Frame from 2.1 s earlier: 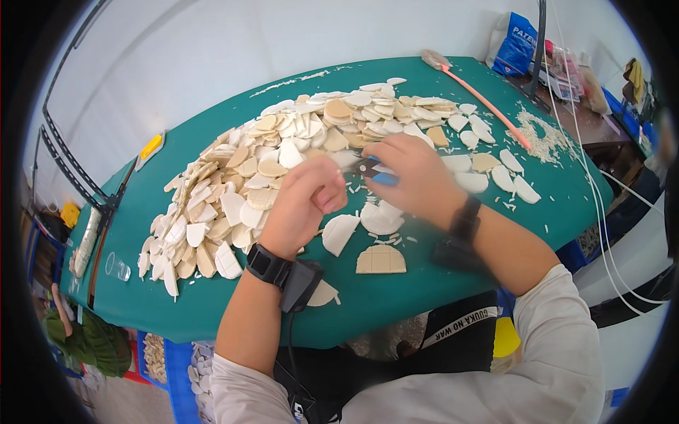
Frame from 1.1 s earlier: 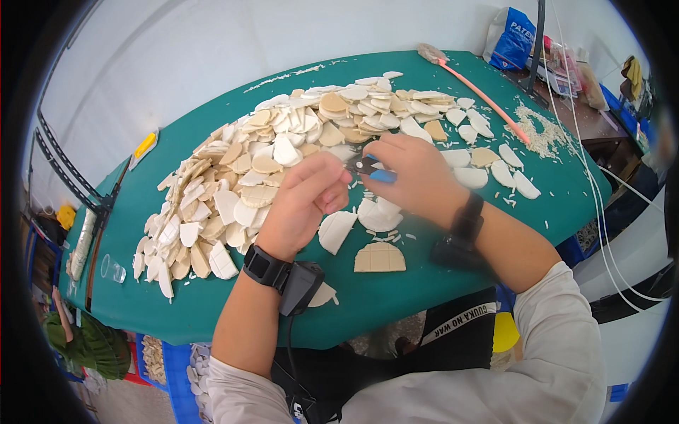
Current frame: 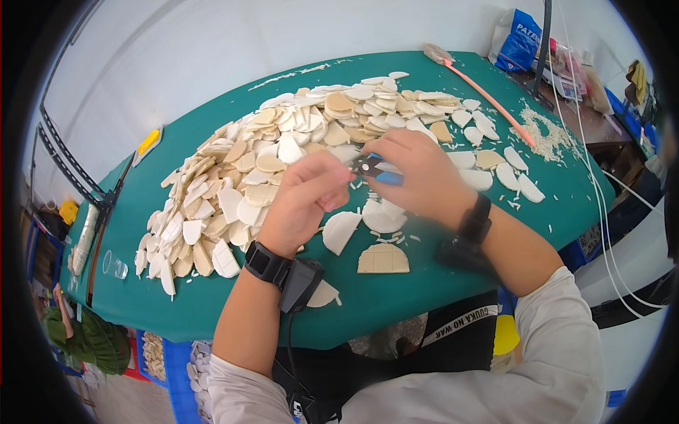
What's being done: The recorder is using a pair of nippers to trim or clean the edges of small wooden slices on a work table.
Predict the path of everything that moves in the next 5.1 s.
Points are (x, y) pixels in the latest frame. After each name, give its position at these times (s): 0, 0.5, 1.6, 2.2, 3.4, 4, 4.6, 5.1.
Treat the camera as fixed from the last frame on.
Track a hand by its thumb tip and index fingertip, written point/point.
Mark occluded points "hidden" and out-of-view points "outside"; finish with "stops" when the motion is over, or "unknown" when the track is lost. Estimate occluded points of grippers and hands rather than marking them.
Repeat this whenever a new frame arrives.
right hand: (373, 181)/(372, 155) (373, 183)/(369, 158) (380, 180)/(373, 151) (378, 184)/(372, 156) (379, 183)/(377, 163) (379, 184)/(377, 159) (374, 188)/(381, 172) (377, 183)/(378, 163)

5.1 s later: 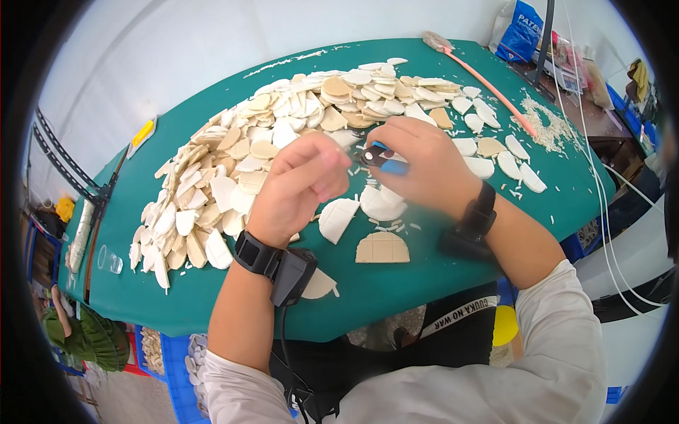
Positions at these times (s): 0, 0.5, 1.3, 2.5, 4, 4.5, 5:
blue-handled nippers: (381, 158) (378, 157) (378, 158) (374, 162) (380, 158) (390, 173) (390, 172)
left hand: (328, 150)/(339, 165) (336, 151)/(344, 170) (338, 150)/(344, 170) (335, 161)/(337, 170) (341, 168)/(341, 166) (345, 171)/(347, 167) (348, 173)/(350, 168)
right hand: (376, 168)/(377, 147) (373, 166)/(375, 146) (368, 171)/(375, 148) (373, 173)/(372, 151) (373, 169)/(374, 149) (369, 181)/(358, 158) (372, 183)/(354, 161)

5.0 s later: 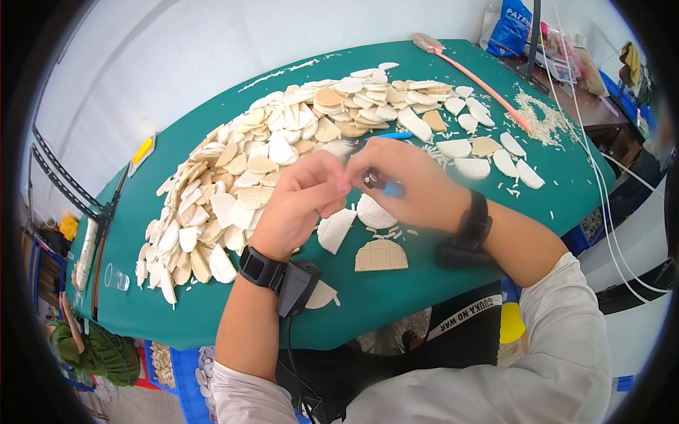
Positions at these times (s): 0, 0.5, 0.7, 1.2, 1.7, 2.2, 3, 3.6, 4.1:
blue-handled nippers: (383, 181) (380, 173) (378, 174) (375, 177) (378, 151) (371, 158) (368, 155) stops
left hand: (341, 185)/(342, 180) (343, 172)/(349, 169) (343, 172)/(348, 172) (335, 177)/(340, 172) (318, 150)/(337, 160) (324, 151)/(340, 166) (302, 153)/(310, 166) (329, 166)/(331, 157) (328, 161)/(333, 155)
right hand: (366, 192)/(347, 172) (362, 181)/(352, 165) (364, 184)/(351, 162) (369, 183)/(354, 164) (366, 167)/(363, 141) (371, 171)/(359, 141) (368, 173)/(366, 144) (367, 173)/(361, 135) (371, 170)/(359, 133)

